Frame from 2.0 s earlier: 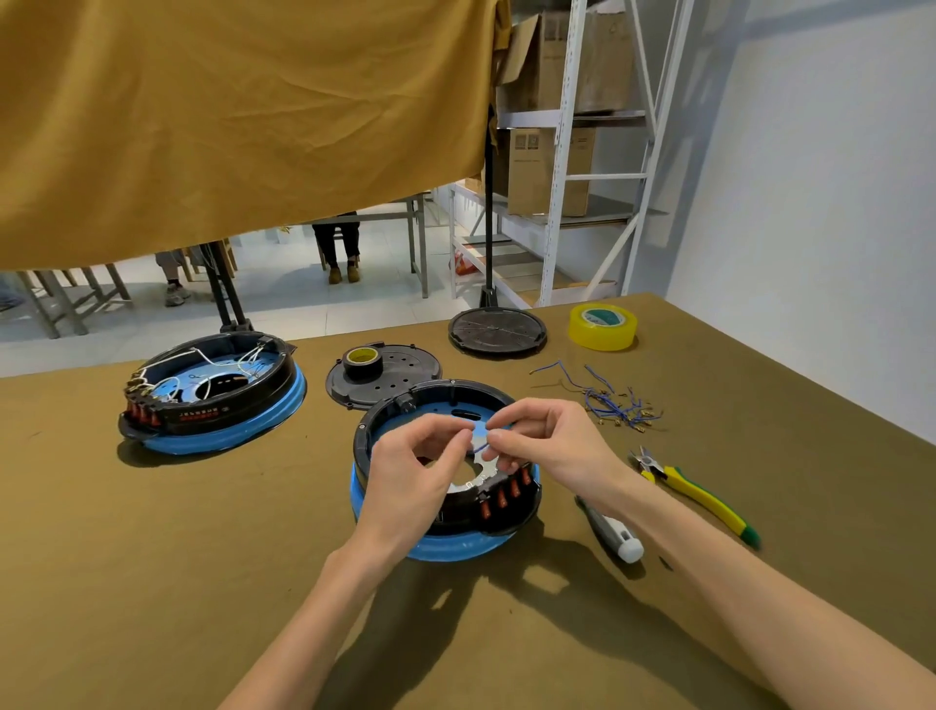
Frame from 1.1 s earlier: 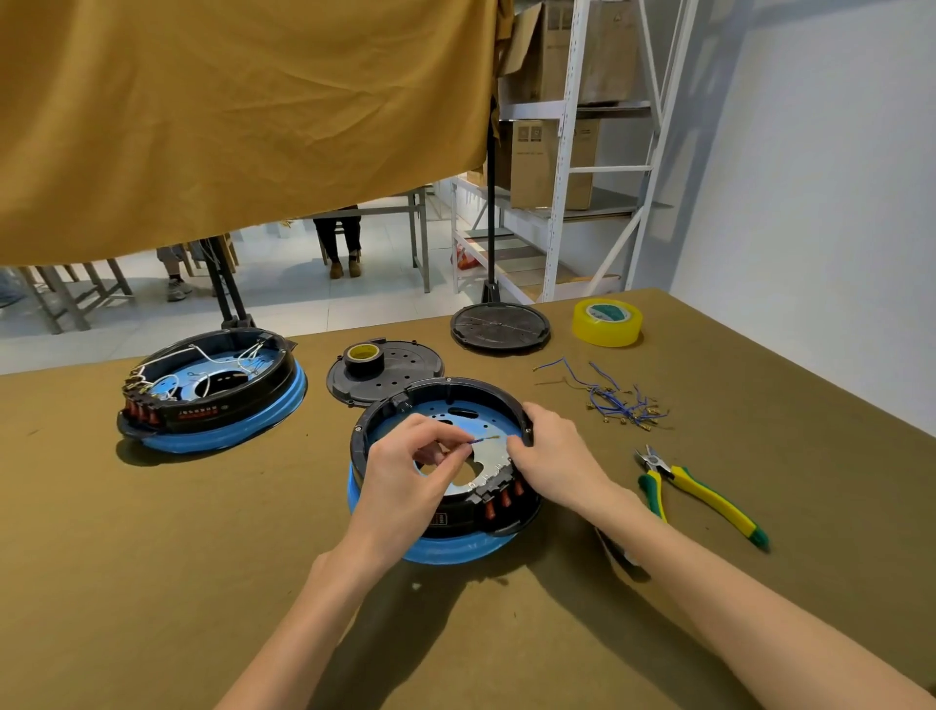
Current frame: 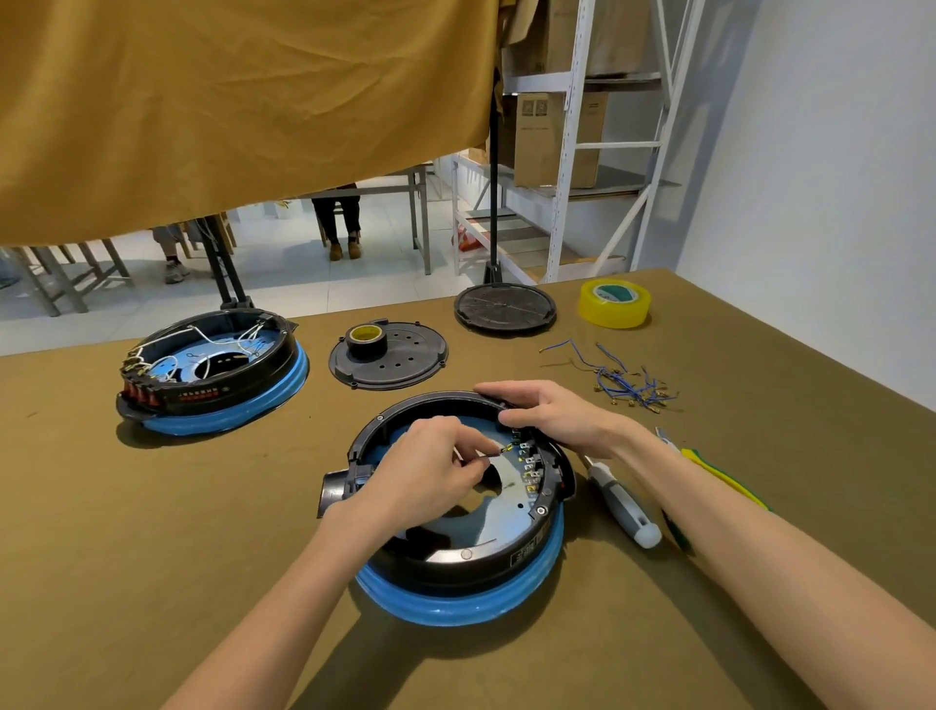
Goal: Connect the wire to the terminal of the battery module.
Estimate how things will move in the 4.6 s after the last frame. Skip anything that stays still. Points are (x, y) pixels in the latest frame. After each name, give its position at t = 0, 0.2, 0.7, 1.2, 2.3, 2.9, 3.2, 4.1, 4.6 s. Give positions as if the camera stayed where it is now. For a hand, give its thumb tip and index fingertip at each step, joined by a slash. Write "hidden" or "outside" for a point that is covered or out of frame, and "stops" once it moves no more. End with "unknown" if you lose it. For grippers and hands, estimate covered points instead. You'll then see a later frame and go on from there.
round black and blue battery module: (455, 504) (454, 504) (452, 503) (457, 503) (475, 512) (467, 526) (468, 525) (472, 496) (473, 498)
short blue wire: (494, 452) (492, 453) (485, 474) hidden hidden (449, 423) (449, 437) (473, 425) (473, 426)
left hand: (491, 450)/(504, 442) (498, 451)/(502, 450) (486, 473)/(489, 461) (461, 468)/(460, 439) (364, 422)/(383, 412) (390, 434)/(403, 423) (384, 433)/(398, 427) (422, 391)/(419, 396) (421, 391)/(421, 397)
right hand: (501, 420)/(477, 390) (513, 402)/(516, 400) (519, 424)/(519, 417) (525, 425)/(533, 424) (466, 416)/(467, 428) (466, 422)/(452, 426) (465, 441)/(451, 445) (481, 431)/(473, 433) (480, 433)/(473, 434)

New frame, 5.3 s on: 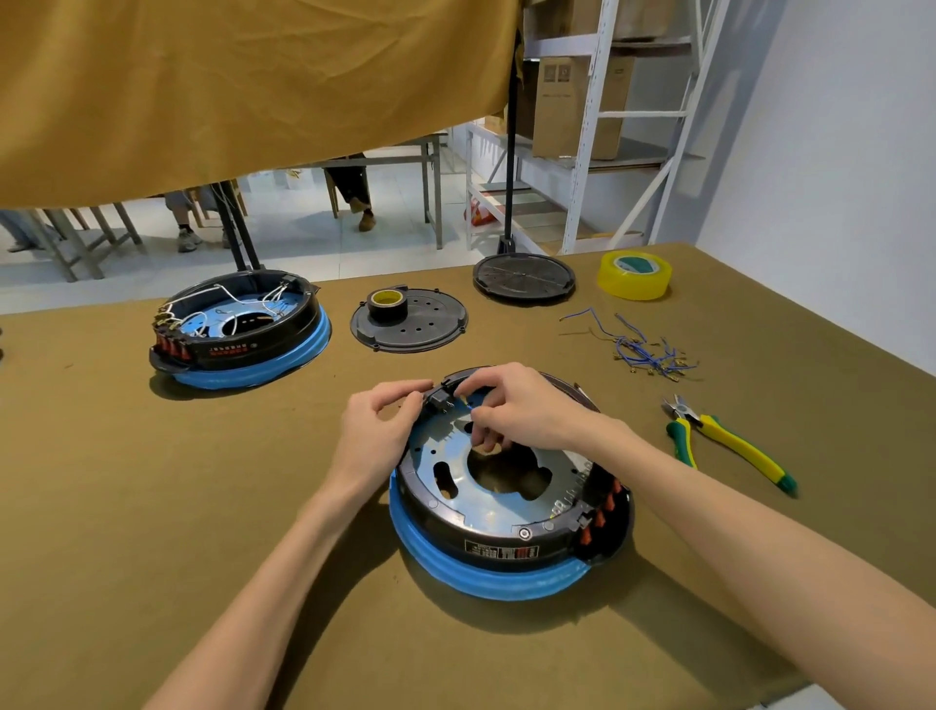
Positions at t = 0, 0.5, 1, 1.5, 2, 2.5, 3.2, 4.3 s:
round black and blue battery module: (507, 483) (527, 477) (528, 477) (529, 479) (528, 480) (530, 473) (529, 469) (528, 459)
short blue wire: (465, 404) (467, 415) (462, 417) (459, 419) (461, 417) (459, 413) (460, 410) (490, 406)
long bent blue wire: (595, 319) (595, 319) (595, 319) (595, 319) (595, 319) (595, 319) (595, 319) (620, 292)
left hand: (413, 392)/(431, 381) (414, 405)/(438, 387) (413, 408)/(434, 390) (414, 412)/(433, 394) (415, 412)/(434, 393) (416, 409)/(433, 389) (416, 409)/(433, 388) (428, 388)/(449, 377)
right hand: (478, 409)/(459, 394) (475, 414)/(470, 413) (466, 413)/(464, 413) (462, 409)/(464, 422) (466, 409)/(464, 417) (464, 405)/(459, 413) (466, 402)/(462, 408) (603, 345)/(605, 362)

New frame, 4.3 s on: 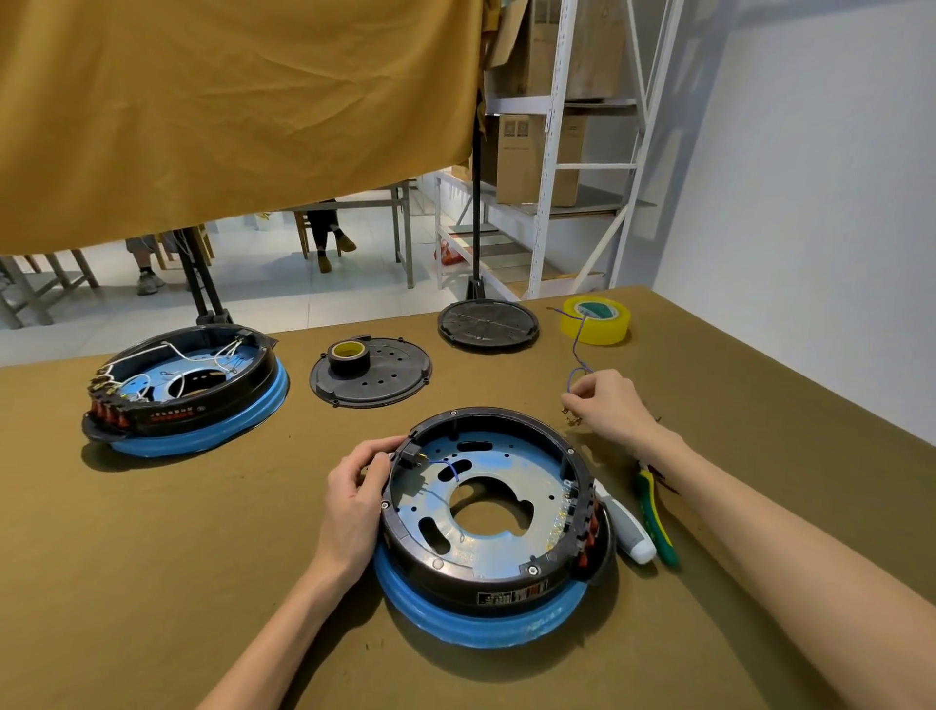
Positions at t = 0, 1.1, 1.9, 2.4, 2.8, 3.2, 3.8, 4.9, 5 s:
long bent blue wire: (578, 343) (515, 386) (482, 383) (493, 379) (513, 379) (494, 376) stops
blue wire with brass terminals: hidden hidden hidden hidden hidden hidden (581, 409) (494, 389) (459, 429)
left hand: (384, 453)/(406, 438) (383, 452)/(408, 439) (383, 451)/(407, 437) (407, 439)/(417, 418) (393, 451)/(411, 422) (394, 451)/(412, 424) (394, 450)/(413, 422) (414, 434)/(416, 402) (448, 440)/(446, 405)
right hand: (565, 396)/(568, 413) (567, 401)/(567, 420) (485, 408)/(486, 411) (501, 409)/(489, 412) (553, 418)/(545, 422) (630, 420)/(628, 427) (581, 404)/(582, 415) (500, 401)/(490, 399) (477, 418)/(463, 417)

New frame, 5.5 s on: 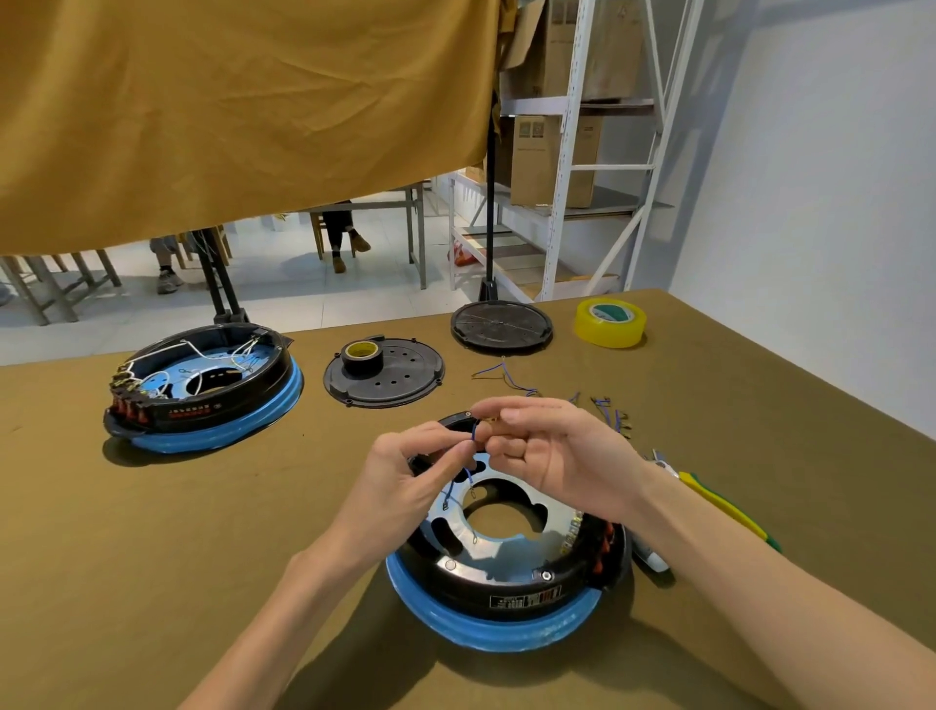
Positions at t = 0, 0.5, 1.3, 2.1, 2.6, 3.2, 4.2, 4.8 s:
round black and blue battery module: (503, 528) (503, 528) (503, 528) (501, 530) (487, 563) (487, 564) (516, 518) (521, 519)
blue wire with brass terminals: (468, 468) (478, 457) (488, 464) (450, 446) (480, 503) (479, 505) (450, 467) (447, 465)
left hand: (468, 445)/(485, 444) (471, 452)/(456, 445) (440, 437)/(460, 411) (408, 448)/(421, 428) (405, 450)/(429, 437) stops
right hand: (497, 423)/(470, 412) (494, 453)/(485, 451) (472, 445)/(459, 452) (453, 437)/(449, 443) (451, 463)/(454, 482) (451, 471)/(447, 485) (454, 467)/(456, 478) (444, 458)/(451, 467)

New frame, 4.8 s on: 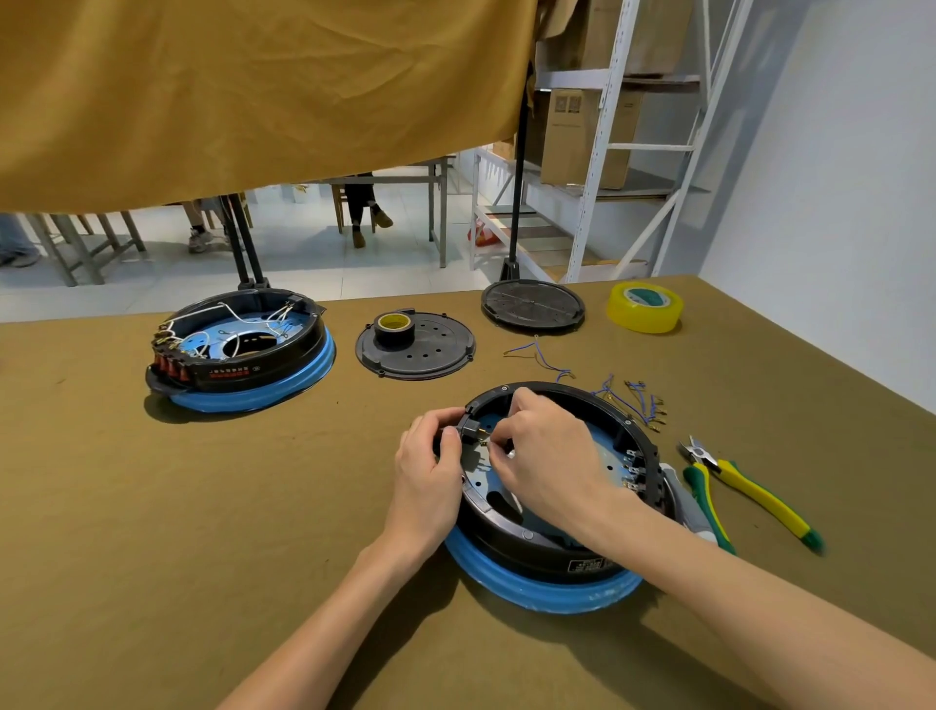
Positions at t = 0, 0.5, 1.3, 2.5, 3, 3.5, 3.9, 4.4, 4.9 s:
left hand: (448, 425)/(463, 408) (448, 424)/(463, 409) (446, 436)/(454, 422) (447, 432)/(463, 429) (444, 432)/(455, 424) (445, 431)/(454, 424) (444, 431)/(456, 425) stops

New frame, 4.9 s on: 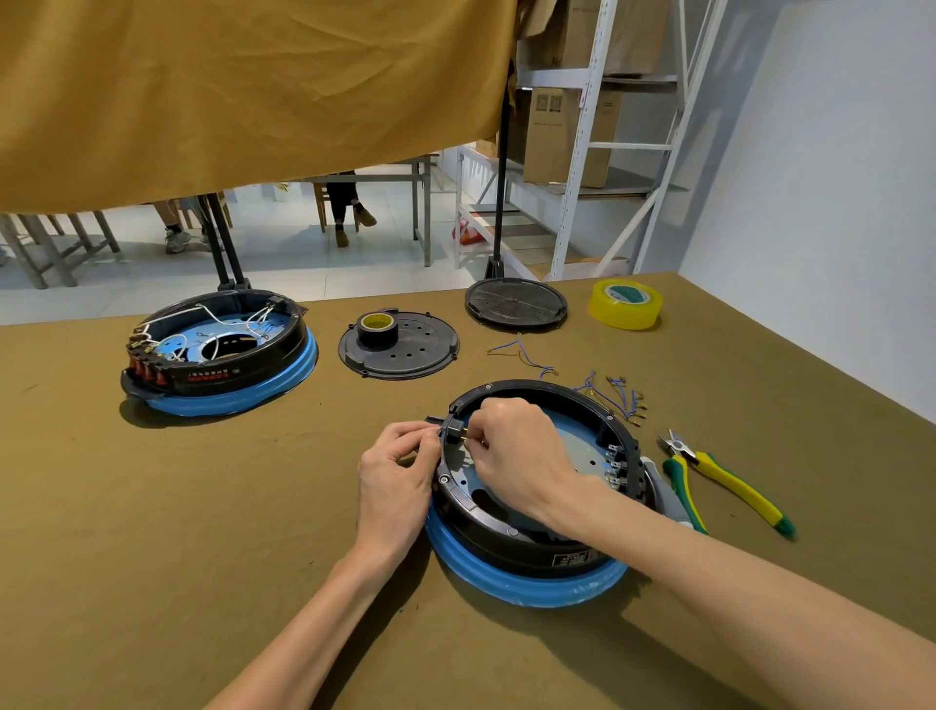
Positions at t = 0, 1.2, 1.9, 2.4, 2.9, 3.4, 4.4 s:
round black and blue battery module: (535, 492) (535, 480) (514, 485) stops
blue wire with brass terminals: (467, 436) (478, 464) stops
bunch of blue wires: (617, 397) (599, 380) (606, 354) (609, 371) (624, 386) (619, 382) hidden
left hand: (432, 431)/(445, 428) (441, 432)/(473, 407) (420, 445)/(452, 434) stops
right hand: (469, 431)/(472, 441) (615, 385)/(611, 375) (613, 346)/(609, 350) (614, 362)/(614, 366) (651, 359)/(645, 366) (659, 378)/(655, 384) (570, 351)/(571, 351)

